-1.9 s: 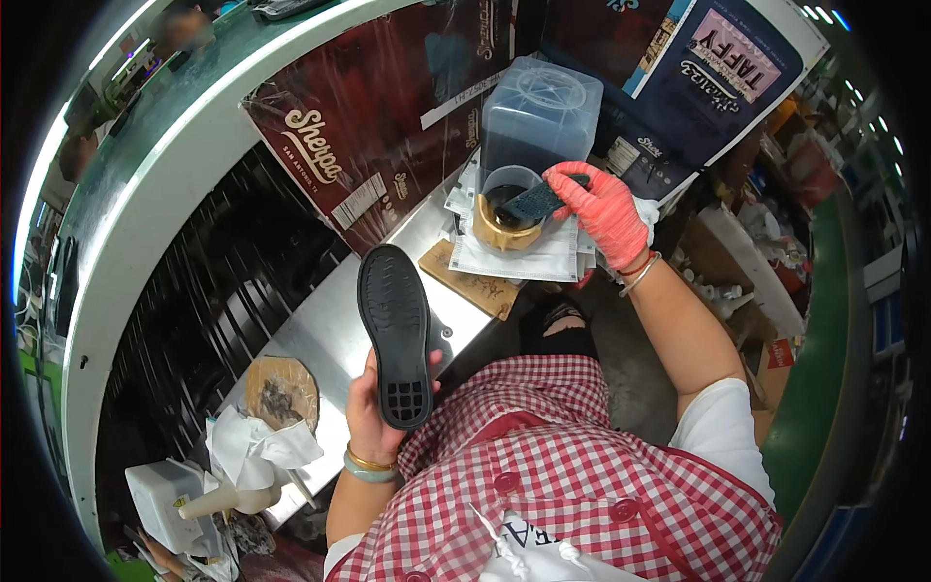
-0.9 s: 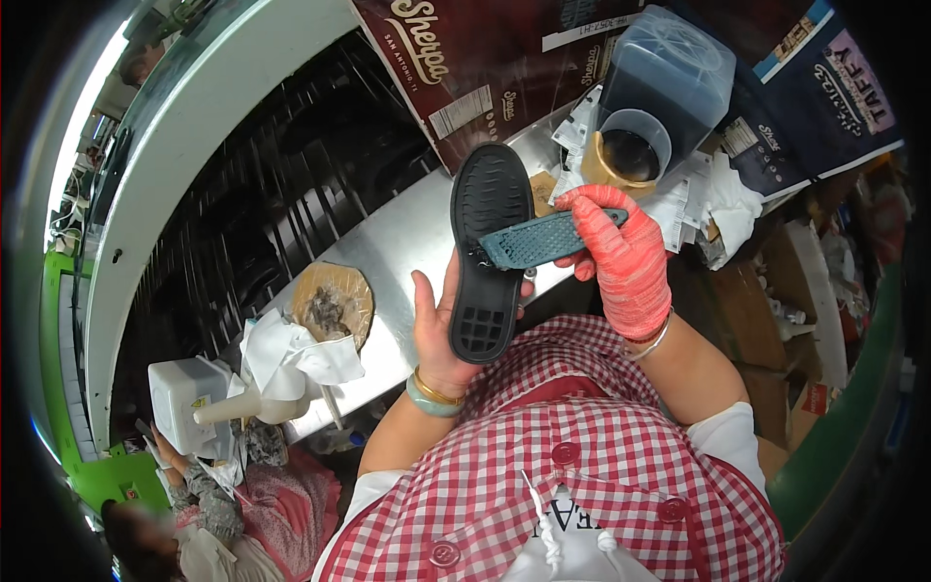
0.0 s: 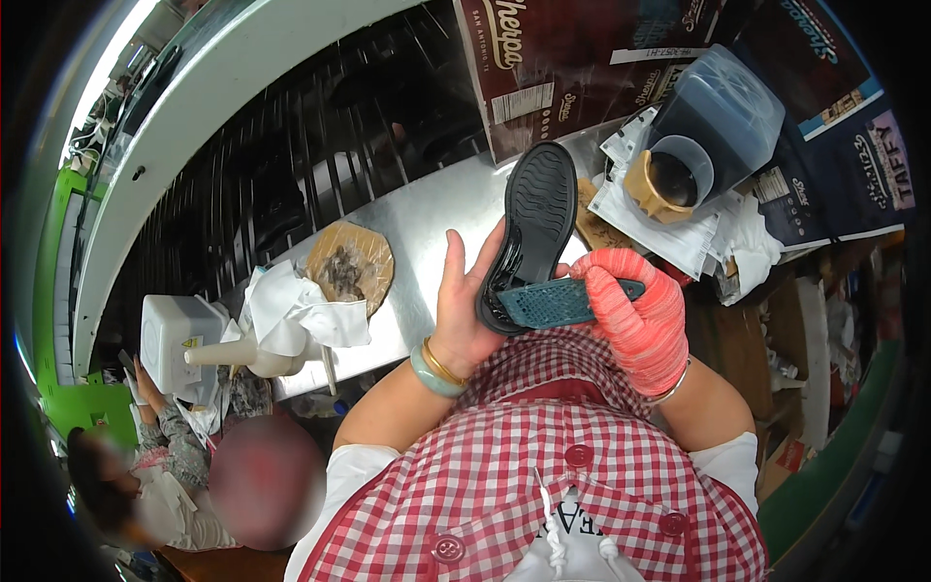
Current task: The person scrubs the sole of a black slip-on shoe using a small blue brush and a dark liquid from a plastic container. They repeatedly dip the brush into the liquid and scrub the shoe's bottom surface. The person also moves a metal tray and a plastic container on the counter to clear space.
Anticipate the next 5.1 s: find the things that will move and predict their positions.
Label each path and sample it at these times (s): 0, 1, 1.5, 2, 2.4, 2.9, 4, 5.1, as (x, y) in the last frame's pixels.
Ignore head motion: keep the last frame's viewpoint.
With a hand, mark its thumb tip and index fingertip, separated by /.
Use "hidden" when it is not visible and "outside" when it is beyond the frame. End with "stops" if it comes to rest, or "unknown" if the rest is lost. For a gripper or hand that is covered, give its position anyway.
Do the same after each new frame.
small blue brush: (560, 301) (511, 315) (541, 320) (667, 213) (700, 186) (663, 218) (589, 203) (533, 310)
black shoe sole: (529, 237) (546, 330) (533, 337) (473, 211) (476, 252) (497, 242) (512, 239) (514, 254)
left hand: (443, 232)/(519, 215) (492, 241)/(554, 289) (472, 238)/(534, 310) (416, 239)/(457, 214) (416, 277)/(467, 269) (445, 279)/(496, 264) (463, 301)/(522, 267) (444, 267)/(504, 269)
right hand: (591, 278)/(577, 271) (511, 281)/(507, 286) (550, 285)/(543, 296) (722, 192)/(696, 190) (724, 172)/(711, 166) (713, 189)/(690, 191) (630, 189)/(609, 178) (560, 285)/(542, 281)

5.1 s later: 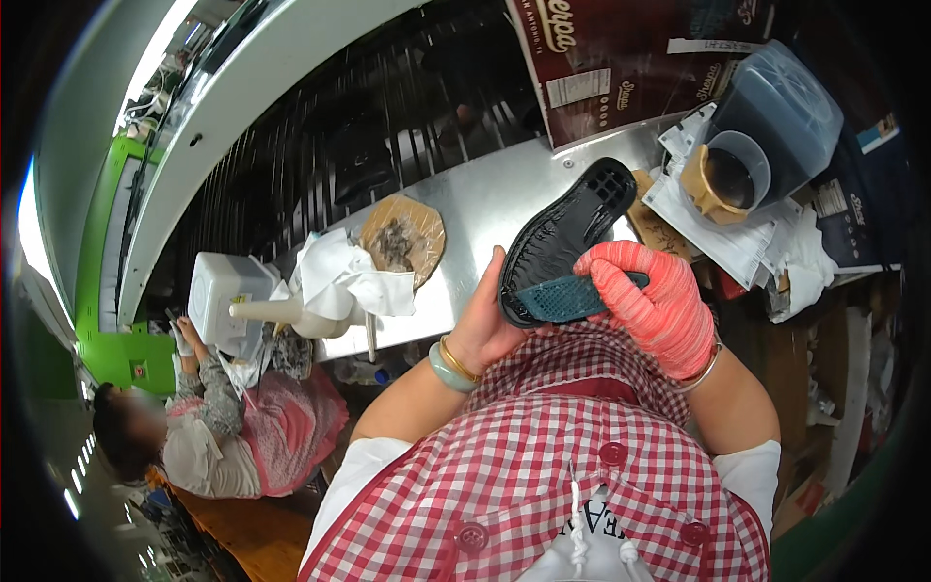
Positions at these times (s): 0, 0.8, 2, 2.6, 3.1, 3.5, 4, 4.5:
small blue brush: (570, 297) (510, 252) (545, 242) (522, 242) (542, 247) (578, 272) (603, 295) (533, 260)
black shoe sole: (563, 240) (527, 274) (524, 251) stops
left hand: (492, 246)/(552, 254) (491, 221)/(516, 257) (497, 196)/(512, 236) (503, 199)/(513, 242) (504, 197)/(509, 243) (499, 196)/(501, 244) (498, 200)/(503, 249) (505, 206)/(513, 252)
right hand: (600, 274)/(583, 268) (523, 223)/(514, 230) (557, 222)/(549, 225) (533, 222)/(526, 226) (549, 223)/(547, 230) (594, 254)/(587, 256) (625, 286)/(619, 276) (573, 301)/(559, 276)

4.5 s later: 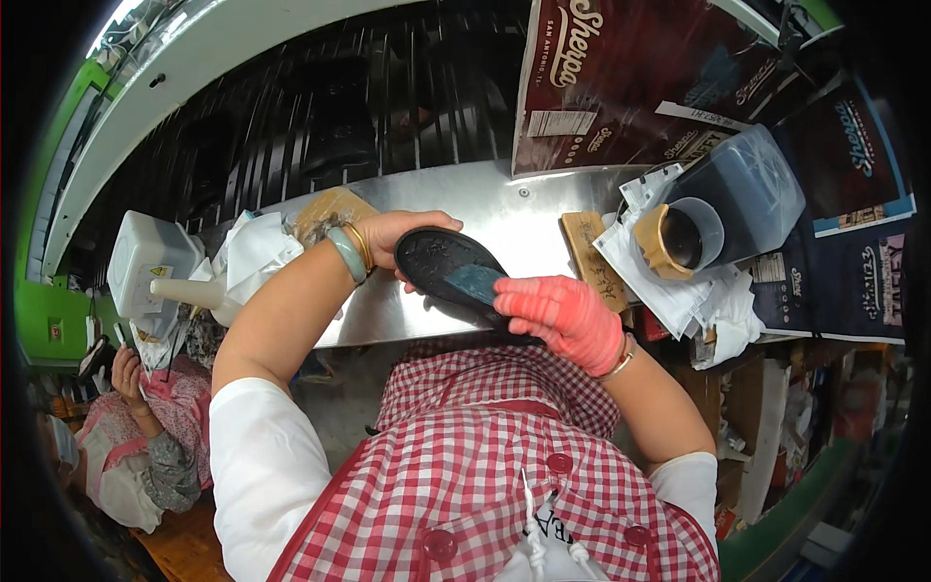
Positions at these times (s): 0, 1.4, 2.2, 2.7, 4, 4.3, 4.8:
small blue brush: (480, 285) (684, 266) (699, 251) (700, 255) (560, 317) (559, 323) (541, 324)
black shoe sole: hidden outside (500, 208) (522, 250) (528, 239) (535, 257) (521, 325)
left hand: (455, 223)/(454, 270) outside (484, 284)/(489, 230) (486, 269)/(521, 254) (458, 229)/(528, 233) (464, 231)/(535, 246) (488, 242)/(549, 296)
right hand: (514, 331)/(504, 305) (703, 320)/(710, 296) (727, 244)/(718, 238) (741, 252)/(724, 250) (601, 297)/(583, 293) (593, 303)/(577, 296) (565, 286)/(550, 290)

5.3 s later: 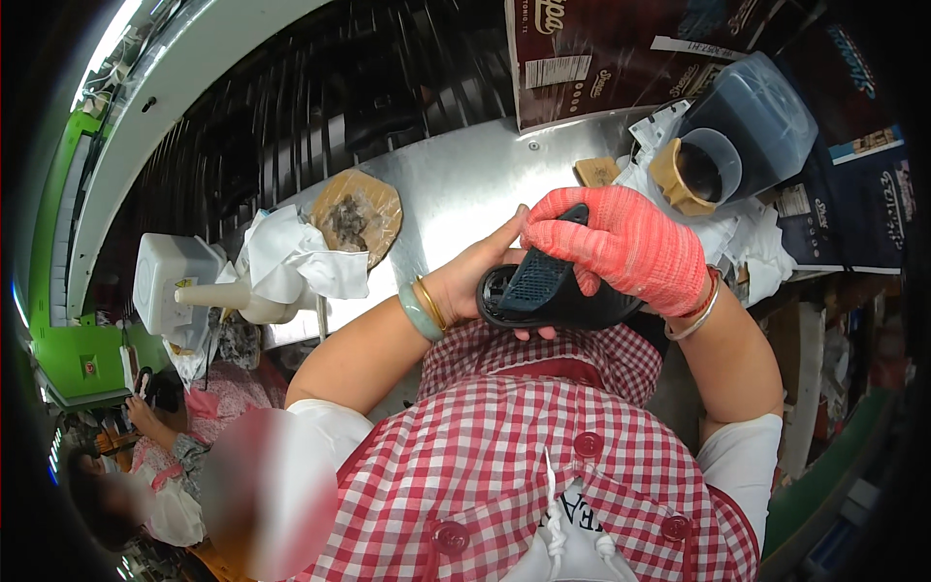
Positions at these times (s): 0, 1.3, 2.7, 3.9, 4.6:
small blue brush: (540, 272) (735, 180) (618, 218) (592, 251) (514, 279)
black shoe sole: (560, 298) (490, 207) (557, 204) (548, 206) (517, 242)
left hand: (527, 218)/(569, 266) (417, 197)/(468, 187) (499, 218)/(567, 210) (487, 219)/(559, 219) (458, 222)/(529, 244)
right hand: (542, 231)/(535, 238) (765, 170)/(750, 164) (659, 209)/(637, 199) (633, 227)/(610, 230) (534, 248)/(519, 251)

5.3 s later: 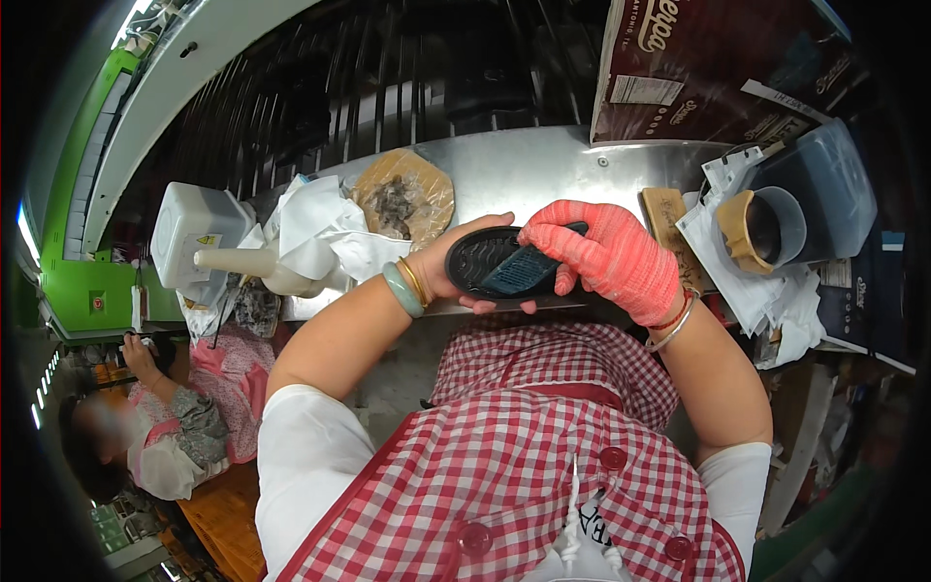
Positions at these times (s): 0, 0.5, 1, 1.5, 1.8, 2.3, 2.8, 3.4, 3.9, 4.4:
small blue brush: (525, 266) (548, 258) (593, 260) (610, 276) (541, 287) (656, 199) (630, 200) (616, 231) (600, 266) (654, 236)
black shoe sole: (516, 265) (526, 259) (532, 256) (539, 268) (528, 280) (552, 228) (582, 235) (582, 254) (579, 235) (577, 225)
left hand: (517, 245)/(542, 261) (510, 201)/(541, 256) (510, 197)/(541, 258) (517, 208)/(554, 265) (533, 217)/(566, 281) (512, 224)/(565, 219) (569, 266)/(590, 223) (572, 282)/(590, 238) (557, 252)/(576, 220) (545, 244)/(586, 222)
right hand: (539, 232)/(529, 242) (553, 228)/(547, 233) (607, 233)/(597, 237) (647, 285)/(632, 270) (588, 336)/(575, 306) (705, 221)/(692, 199) (638, 234)/(647, 198) (626, 264)/(629, 225) (613, 296)/(616, 260) (686, 272)/(666, 240)

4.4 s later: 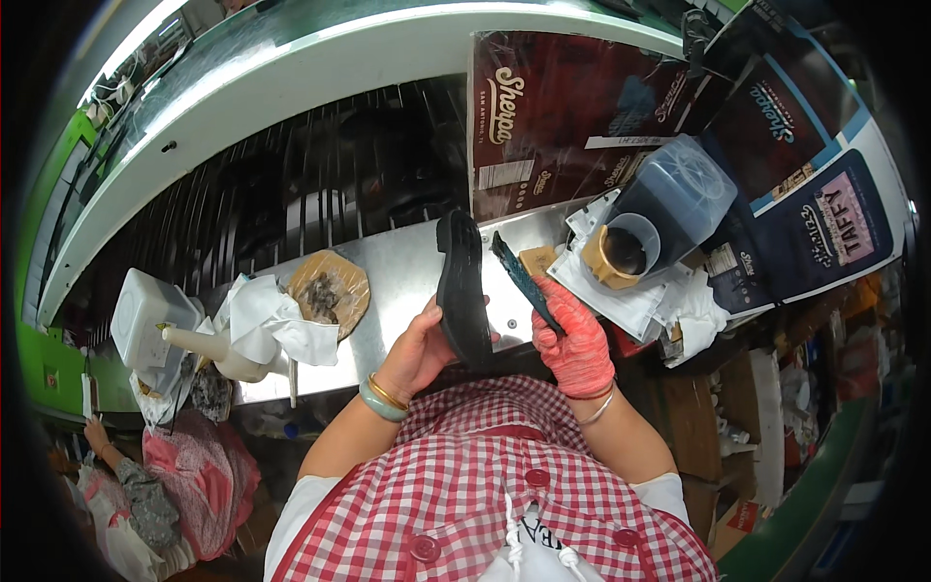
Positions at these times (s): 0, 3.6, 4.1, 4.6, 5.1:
left hand: (439, 305)/(472, 286) (454, 253)/(467, 243) (454, 253)/(468, 244) (447, 255)/(458, 246) (452, 256)/(464, 257)
right hand: (557, 302)/(537, 283) (520, 288)/(518, 278) (515, 291)/(519, 278) (513, 289)/(503, 288) (517, 285)/(497, 290)

